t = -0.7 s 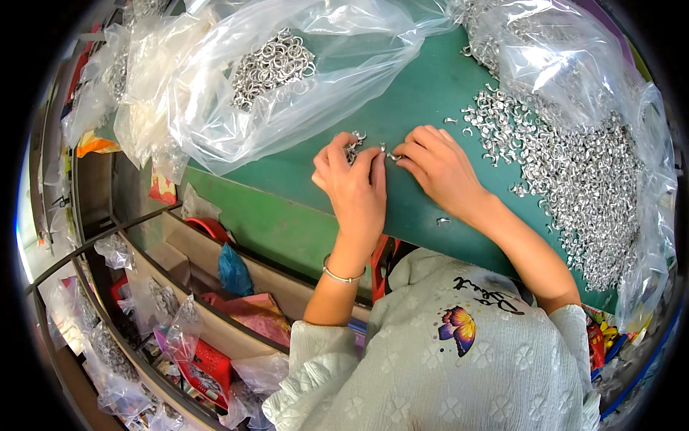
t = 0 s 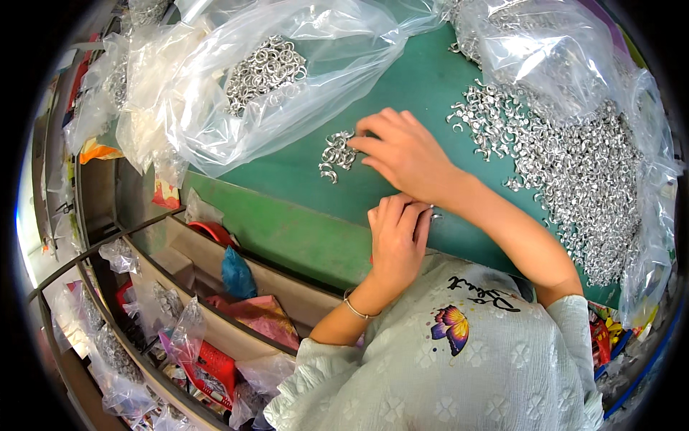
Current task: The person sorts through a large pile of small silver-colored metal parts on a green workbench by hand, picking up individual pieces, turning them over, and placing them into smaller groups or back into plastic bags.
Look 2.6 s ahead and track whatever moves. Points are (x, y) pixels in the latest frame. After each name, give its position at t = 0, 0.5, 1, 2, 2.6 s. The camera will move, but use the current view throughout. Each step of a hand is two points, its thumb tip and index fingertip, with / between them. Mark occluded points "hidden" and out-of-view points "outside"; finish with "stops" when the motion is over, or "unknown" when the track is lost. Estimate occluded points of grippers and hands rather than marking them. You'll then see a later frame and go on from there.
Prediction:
small curved silver metal part: (368, 146) (356, 139) (358, 134) stops
small curved silver metal part: (432, 206) (423, 201) (420, 200) (435, 220) hidden
left hand: (426, 212)/(427, 205) (418, 213)/(417, 206) (416, 211)/(414, 204) (429, 225)/(441, 205) (436, 238)/(445, 230)
right hand: (371, 156)/(362, 149) (371, 149)/(367, 138) (376, 147)/(380, 140) (477, 237)/(481, 212) (438, 196)/(437, 187)

